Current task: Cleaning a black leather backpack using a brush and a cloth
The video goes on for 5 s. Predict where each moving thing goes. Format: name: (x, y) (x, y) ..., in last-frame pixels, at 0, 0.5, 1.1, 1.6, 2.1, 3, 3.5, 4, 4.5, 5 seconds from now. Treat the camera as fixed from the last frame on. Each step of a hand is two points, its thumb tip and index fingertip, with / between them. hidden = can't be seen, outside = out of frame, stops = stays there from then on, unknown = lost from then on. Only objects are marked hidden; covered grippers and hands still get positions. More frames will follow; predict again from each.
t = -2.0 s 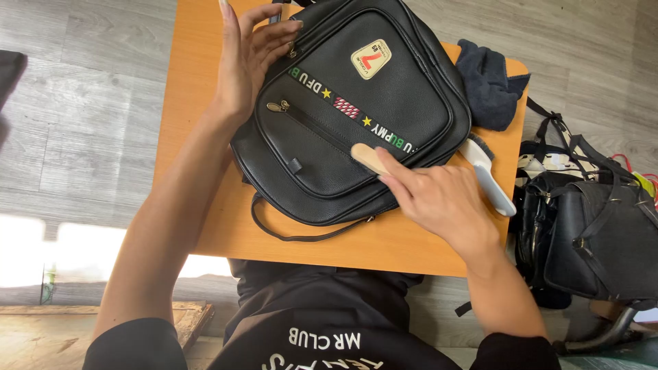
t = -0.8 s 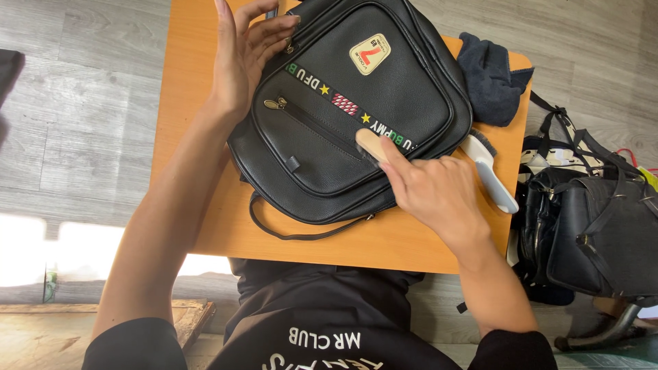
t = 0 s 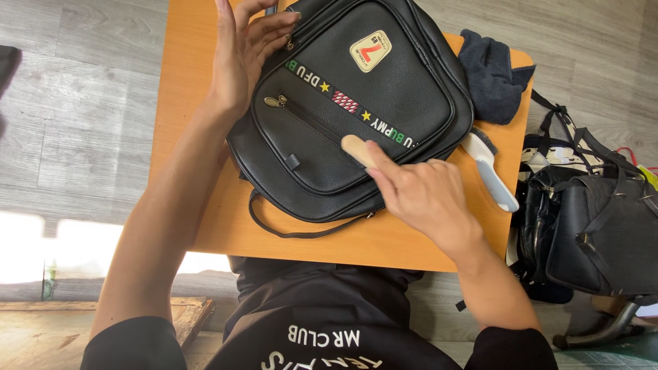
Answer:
small wooden brush: (367, 158) (320, 134) (339, 138) (330, 140) (351, 145) (293, 134) (336, 192) (278, 140) (307, 165) (326, 144)
right hand: (374, 174)/(367, 143) (325, 150)/(322, 120) (347, 152)/(341, 124) (341, 156)/(330, 125) (359, 160)/(352, 131) (302, 150)/(293, 118) (349, 208)/(336, 178) (287, 160)/(282, 125) (318, 182)/(309, 151) (342, 158)/(320, 128)

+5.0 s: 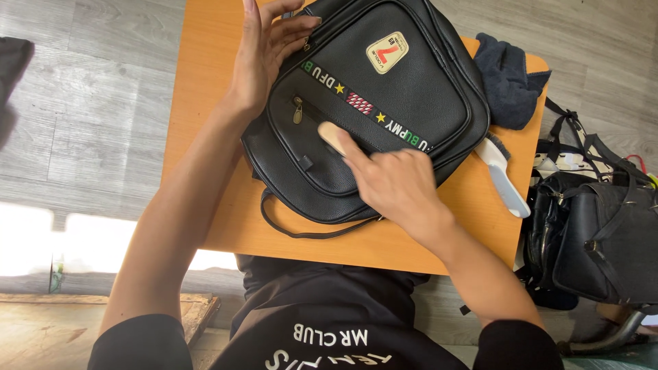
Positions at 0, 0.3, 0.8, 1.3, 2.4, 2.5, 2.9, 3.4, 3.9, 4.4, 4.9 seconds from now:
small wooden brush: (341, 146) (377, 164) (319, 138) (338, 147) (325, 119) (368, 139) (298, 119) (332, 131) (388, 106) (378, 90) (355, 111)
left hand: (247, 7)/(301, 8) (246, 3)/(304, 4) (243, 1)/(303, 6) (250, 1)/(306, 4) (250, 5)/(303, 11) (250, 6)/(304, 11) (253, 13)/(303, 3) (253, 11)/(303, 5) (250, 3)/(305, 8) outside/(306, 4) (300, 22)/(320, 14)
right hand: (356, 160)/(336, 129) (385, 177)/(372, 147) (329, 150)/(303, 118) (356, 165)/(321, 125) (328, 135)/(314, 98) (371, 155)/(354, 116) (330, 144)/(286, 104) (343, 149)/(316, 116) (390, 126)/(392, 90) (391, 108)/(369, 66) (368, 123)/(353, 102)

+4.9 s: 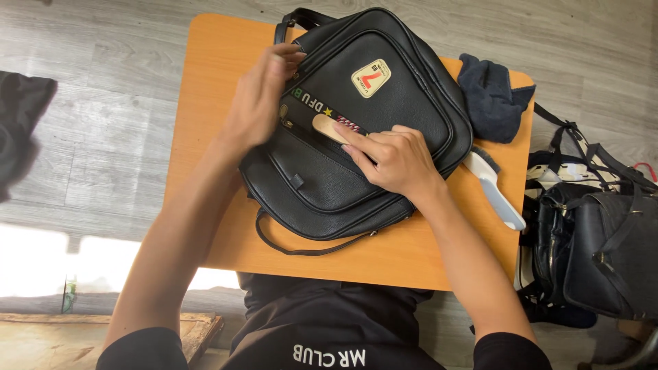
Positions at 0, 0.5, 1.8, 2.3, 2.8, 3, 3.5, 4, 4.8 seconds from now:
small wooden brush: (338, 134) (365, 99) (298, 119) (293, 128) (309, 114) (320, 106) (288, 146) (325, 107) (335, 119)
left hand: (277, 60)/(299, 51) (285, 76)/(270, 89) (250, 53)/(255, 98) (250, 53)/(253, 97) (255, 56)/(254, 93) (256, 57)/(253, 92) (257, 57)/(254, 92) stops
right hand: (351, 144)/(335, 126) (369, 115)/(368, 89) (312, 131)/(297, 101) (310, 141)/(291, 114) (318, 130)/(296, 97) (332, 118)/(311, 82) (310, 161)/(286, 139) (339, 127)/(325, 96) (357, 135)/(323, 96)

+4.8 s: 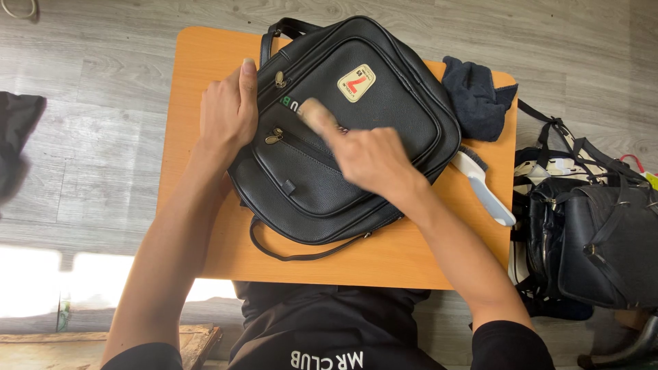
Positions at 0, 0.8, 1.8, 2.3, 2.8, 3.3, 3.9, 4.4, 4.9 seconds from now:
small wooden brush: (323, 123) (319, 138) (360, 109) (485, 200) (436, 215) stops
dark navy cloth: (476, 99) (476, 99) (476, 99) (476, 99) (476, 99) (475, 84) (306, 179) (376, 122) (390, 81)
left hand: (248, 66)/(243, 99) (250, 68)/(247, 102) (254, 73)/(246, 103) (254, 70)/(253, 104) (259, 73)/(250, 101) (283, 89)/(260, 100) (285, 94)/(269, 93) stops
right hand: (345, 139)/(310, 102) (333, 147)/(302, 121) (373, 126)/(361, 92) (476, 221)/(484, 194) (484, 189)/(503, 172) (491, 103)/(484, 86) (322, 214)/(299, 192) (395, 157)/(379, 147) (402, 113)/(393, 100)

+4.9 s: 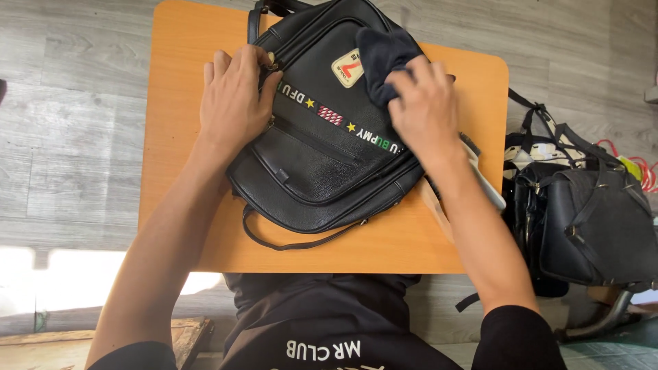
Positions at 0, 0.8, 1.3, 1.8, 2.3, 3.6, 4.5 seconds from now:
dark navy cloth: (387, 62) (269, 120) (255, 120) (277, 81) (361, 53) (319, 145) (349, 78)
left hand: (277, 74)/(262, 67) (225, 42)/(268, 38) (216, 44)/(259, 31) (236, 53)/(263, 36) (257, 59)/(269, 44) (303, 92)/(291, 46) (307, 95)/(292, 45)
right hand: (400, 96)/(391, 81) (284, 160)/(260, 138) (264, 150)/(239, 137) (291, 118)/(277, 105) (346, 105)/(352, 88) (345, 175)/(319, 161) (356, 102)/(352, 87)

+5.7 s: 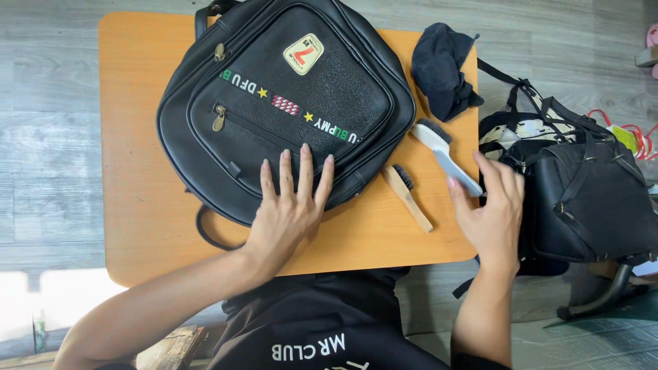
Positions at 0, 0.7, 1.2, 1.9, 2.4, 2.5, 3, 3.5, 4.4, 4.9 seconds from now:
black leather backpack: (286, 106) (214, 52) (253, 99) (253, 104) (260, 105) (263, 108) (283, 117) (297, 115) (291, 117) (292, 117)
white and grey brush: (444, 156) (443, 155) (453, 173) (436, 152) (299, 219) (308, 205) (382, 179) (315, 255) (319, 217) (353, 164)
left hand: (314, 199)/(333, 158) (122, 68)/(38, 25) (204, 160)/(171, 167) (163, 50)/(108, 23) (166, 25)/(140, 18) (159, 30)/(136, 25) (197, 115)/(143, 53) (223, 84)/(197, 42) stops
right hand: (449, 181)/(475, 152) (444, 174)/(455, 157) (432, 196)/(453, 194) (423, 165)/(447, 169) (301, 204)/(325, 210) (313, 191)/(331, 199) (386, 164)/(400, 176) (319, 229)/(337, 231) (327, 237)/(310, 206) (353, 185)/(349, 155)

